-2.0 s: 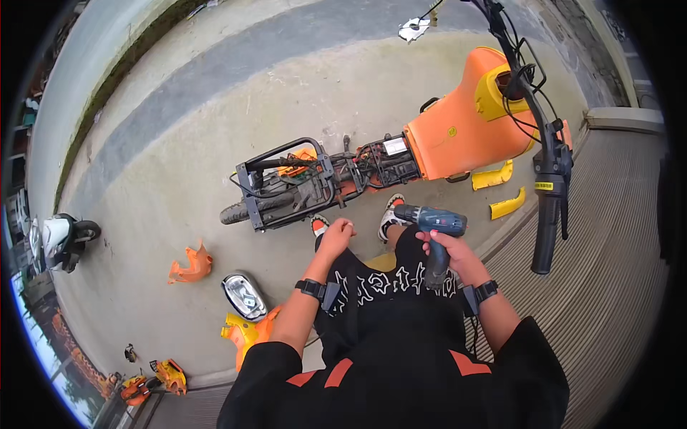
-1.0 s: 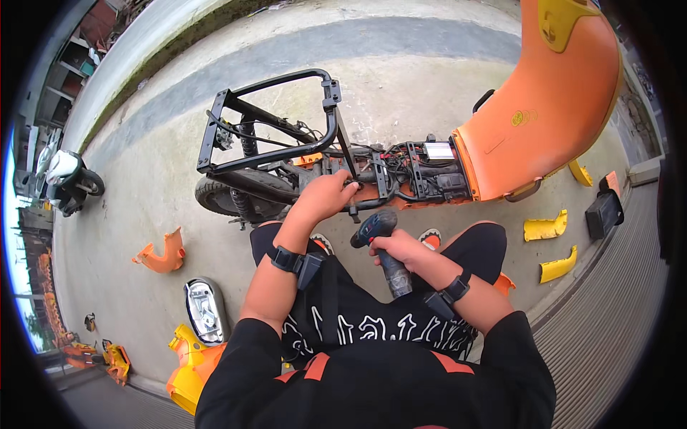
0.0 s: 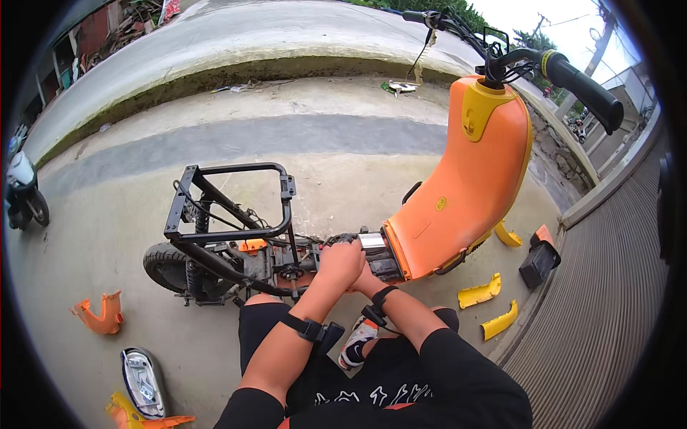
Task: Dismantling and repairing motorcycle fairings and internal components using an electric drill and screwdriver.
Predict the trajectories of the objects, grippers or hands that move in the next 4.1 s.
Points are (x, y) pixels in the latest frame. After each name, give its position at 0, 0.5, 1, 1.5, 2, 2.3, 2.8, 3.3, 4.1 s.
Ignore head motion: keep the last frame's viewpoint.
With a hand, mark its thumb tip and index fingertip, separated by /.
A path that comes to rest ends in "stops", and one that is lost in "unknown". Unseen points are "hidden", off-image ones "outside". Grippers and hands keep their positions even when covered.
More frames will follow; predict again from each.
blue cordless drill: (343, 241) (346, 256) (342, 260) (340, 255) (339, 259) (340, 260) (343, 264) (342, 256) (360, 276)
white-backed wired instrument display: (403, 86) (403, 86) (403, 86) (397, 86) (390, 51) (401, 43) (401, 41) (342, 61) (424, 228)
left hand: (363, 253)/(353, 253) (359, 276)/(353, 268) (359, 288)/(353, 283) (353, 277)/(351, 274) (358, 286)/(356, 282) (349, 289)/(348, 286) (347, 300)/(345, 294) (346, 282)/(343, 278) (386, 243)/(403, 233)
right hand: (335, 277)/(338, 261) (353, 248)/(359, 233) (399, 82)/(416, 76) (401, 62)/(402, 70) (392, 36)/(396, 42) (398, 22)/(396, 26) (403, 22)/(403, 26) (362, 25)/(344, 26) (459, 204)/(440, 202)

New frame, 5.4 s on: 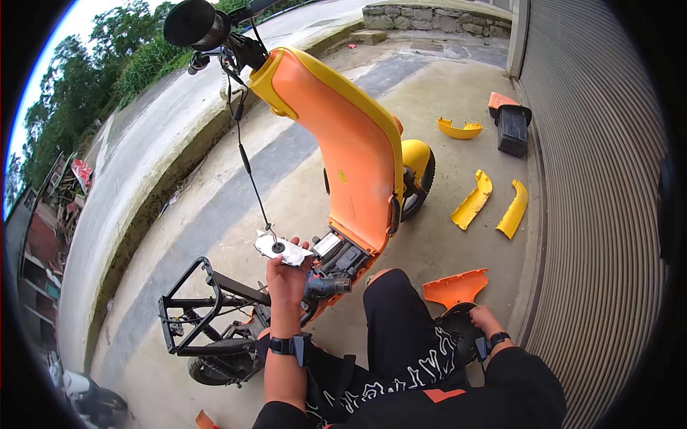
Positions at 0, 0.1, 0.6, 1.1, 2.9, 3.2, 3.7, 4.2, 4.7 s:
white-backed wired instrument display: (281, 249) (285, 247) (285, 245) (267, 252) (266, 250) (265, 250) (270, 228) (270, 237) (282, 229)
orange handlebar fairing cover: (456, 287) (456, 287) (456, 287) (456, 287) (272, 254) (256, 260) (278, 252) (279, 266) (284, 254)
left hand: (279, 256)/(283, 239) (283, 256)/(287, 238) (277, 248)/(287, 237) (258, 258)/(271, 243) (259, 247)/(273, 232) (258, 246)/(274, 236) (279, 255)/(274, 231) (279, 271)/(275, 238) (290, 263)/(290, 238)
right hand: (468, 311)/(466, 314) (466, 314)/(465, 319) (449, 312)/(448, 311) (475, 317)/(474, 316) (284, 277)/(275, 258) (271, 265)/(267, 258) (285, 232)/(274, 235) (281, 237)/(280, 228) (295, 200)/(285, 204)

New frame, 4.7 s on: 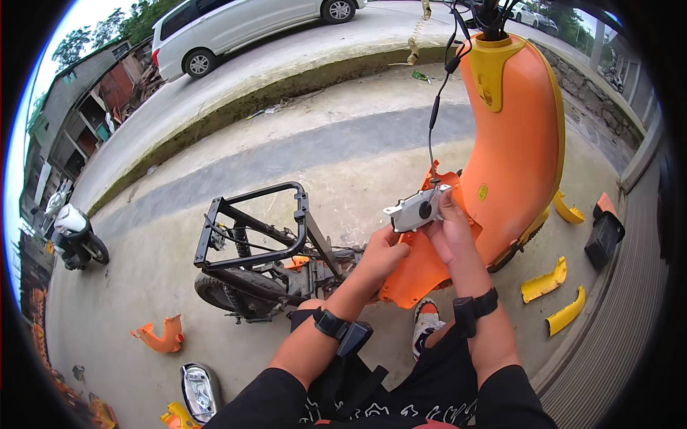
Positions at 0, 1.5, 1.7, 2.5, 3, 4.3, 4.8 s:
white-backed wired instrument display: (416, 210) (398, 203) (411, 216) (403, 217) (386, 223) (381, 223) (380, 214)
orange handlebar fairing cover: (427, 245) (427, 218) (429, 220) (430, 221) (418, 212) (415, 214) (414, 221)
left hand: (403, 250)/(415, 223) (396, 247)/(389, 202) (393, 248)/(383, 200) (397, 223)/(401, 202) (369, 212)/(378, 197) (397, 245)/(369, 182) (394, 232)/(373, 175)
right hand: (452, 190)/(434, 186) (398, 213)/(402, 196) (421, 201)/(406, 201) (409, 205)/(409, 201) (391, 222)/(387, 207) (402, 226)/(390, 211) (460, 272)/(453, 259)

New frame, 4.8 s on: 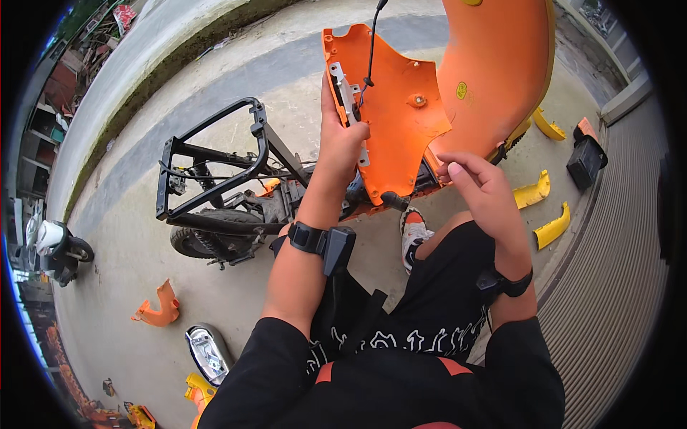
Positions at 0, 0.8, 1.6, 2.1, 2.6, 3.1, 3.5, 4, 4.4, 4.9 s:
white-backed wired instrument display: (349, 112) (353, 120) (347, 118) (343, 112) (337, 101) (367, 105) (362, 111) stops
orange handlebar fairing cover: (390, 116) (395, 127) (384, 132) (376, 115) (358, 114) (387, 120) (388, 123) (381, 133) stops
black and yellow helmet holding screws: hidden (487, 311) (487, 311) (466, 307) stops
left hand: (368, 129)/(335, 71) (379, 143)/(353, 76) (361, 134)/(356, 74) (348, 129)/(348, 95) (343, 114)/(339, 97) (370, 112)/(369, 95) (365, 120)/(366, 103) (363, 125)/(363, 107) stops
right hand: (452, 170)/(441, 157) (483, 262)/(492, 266) (322, 356)/(330, 347) (495, 286)/(491, 292) (447, 313)/(446, 308) (444, 311)/(444, 305) (442, 310)/(444, 306) (447, 308)/(448, 306) (443, 309)/(445, 307) (449, 304)/(447, 305)

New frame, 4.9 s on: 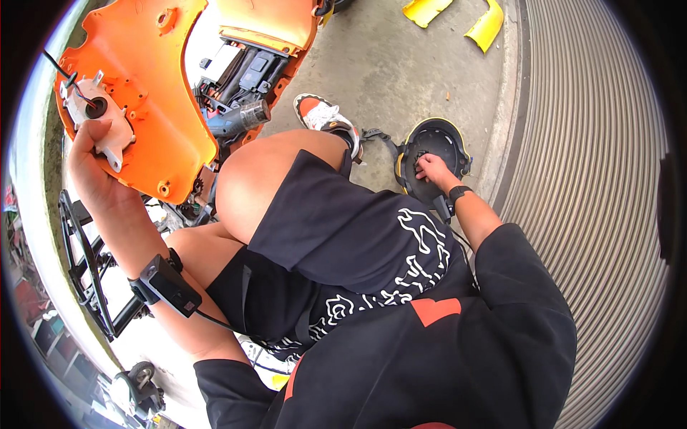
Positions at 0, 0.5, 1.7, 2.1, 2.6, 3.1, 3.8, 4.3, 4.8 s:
right hand: (418, 163)/(416, 165) (431, 155)/(427, 156) (416, 166)/(419, 163) (424, 157)/(424, 162) (437, 148)/(436, 153) (422, 178)/(419, 168) (422, 180)/(418, 169) (413, 177)/(416, 169) (414, 180)/(418, 177)

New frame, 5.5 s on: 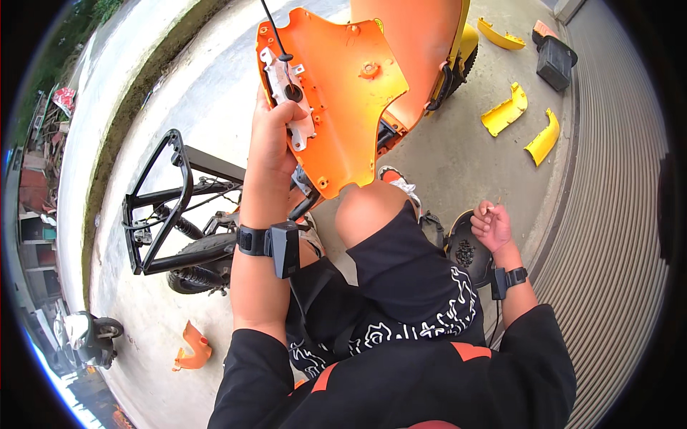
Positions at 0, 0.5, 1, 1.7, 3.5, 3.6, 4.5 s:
white-backed wired instrument display: (288, 99) (274, 90) (260, 88) (250, 89) (241, 101) (241, 102) (241, 97)
orange handlebar fairing cover: (333, 97) (304, 74) (289, 71) (293, 77) (271, 70) stops
small black screw: (486, 209) (322, 70) (290, 131) (297, 137) (293, 144) stops
left hand: (301, 112)/(295, 68) (296, 103)/(259, 56) (279, 103)/(240, 67) (279, 104)/(238, 72) (268, 107)/(234, 79) (268, 107)/(242, 81) (267, 110)/(241, 77)
right hand: (491, 207)/(487, 213) (337, 60)/(324, 71) (294, 120)/(292, 123) (296, 133)/(297, 132) (293, 152)/(301, 133) (291, 150)/(299, 131) (295, 146)/(302, 143)

